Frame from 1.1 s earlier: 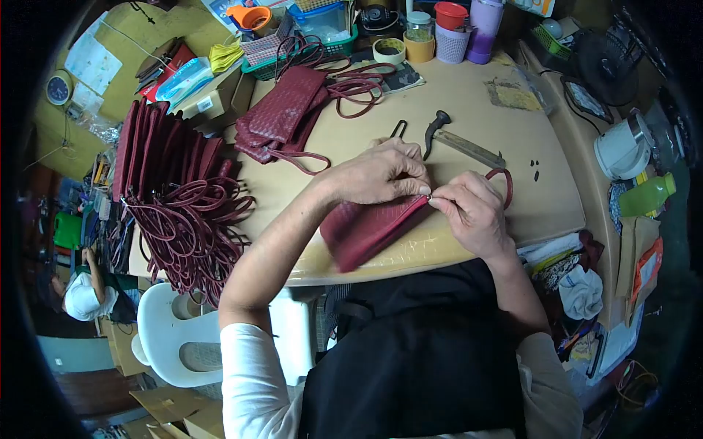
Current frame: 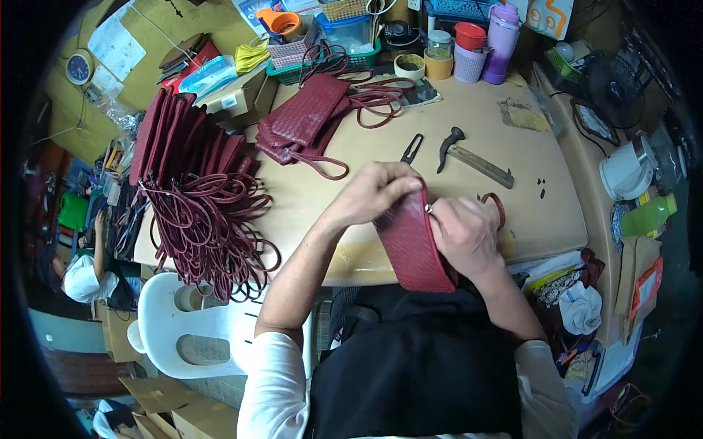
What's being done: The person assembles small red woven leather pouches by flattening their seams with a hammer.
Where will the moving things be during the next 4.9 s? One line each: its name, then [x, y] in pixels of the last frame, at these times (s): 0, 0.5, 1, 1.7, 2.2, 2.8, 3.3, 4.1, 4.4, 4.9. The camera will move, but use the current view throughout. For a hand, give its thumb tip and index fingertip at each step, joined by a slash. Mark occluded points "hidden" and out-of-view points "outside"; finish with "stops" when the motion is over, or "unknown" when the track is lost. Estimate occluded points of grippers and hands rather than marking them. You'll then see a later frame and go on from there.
red woven leather pouch: [415, 244] [388, 193] [391, 220] [386, 227] [397, 228] [399, 228] [400, 228] [393, 233] [397, 230] [391, 228]
wooden-handled hammer: [471, 159] [471, 159] [471, 159] [471, 159] [468, 158] [480, 203] [451, 198] [362, 194] [414, 198] [463, 167]
left hand: [422, 192]/[419, 194] [320, 202]/[326, 194] [391, 229]/[380, 195] [346, 201]/[352, 207] [435, 268]/[438, 231] unknown
right hand: [435, 217]/[442, 218] [485, 238]/[478, 226] [395, 235]/[411, 189] [388, 205]/[403, 199] [456, 155]/[468, 143] [475, 201]/[485, 199] [441, 199]/[455, 194] [351, 200]/[364, 188] [406, 204]/[417, 198] [420, 240]/[418, 204]

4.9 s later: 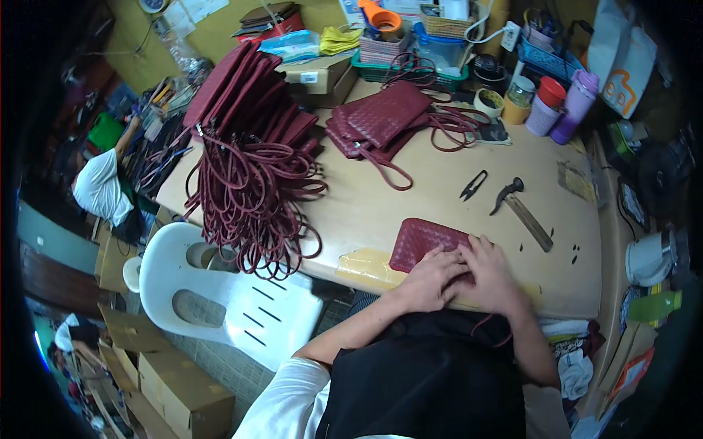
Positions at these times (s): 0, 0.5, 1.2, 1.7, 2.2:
red woven leather pouch: [442, 252] [484, 201] [476, 256] stops
small stack of red pouches: [380, 121] [380, 121] [384, 117] [393, 116] [418, 131]
left hand: [457, 286]/[467, 266] [428, 267]/[417, 233] [362, 118]/[348, 127] [381, 121]/[351, 135] [338, 165]/[323, 142]
right hand: [465, 271]/[473, 238] [495, 237]/[491, 215] [492, 274]/[492, 255] [489, 275]/[493, 256] [480, 278]/[490, 252]

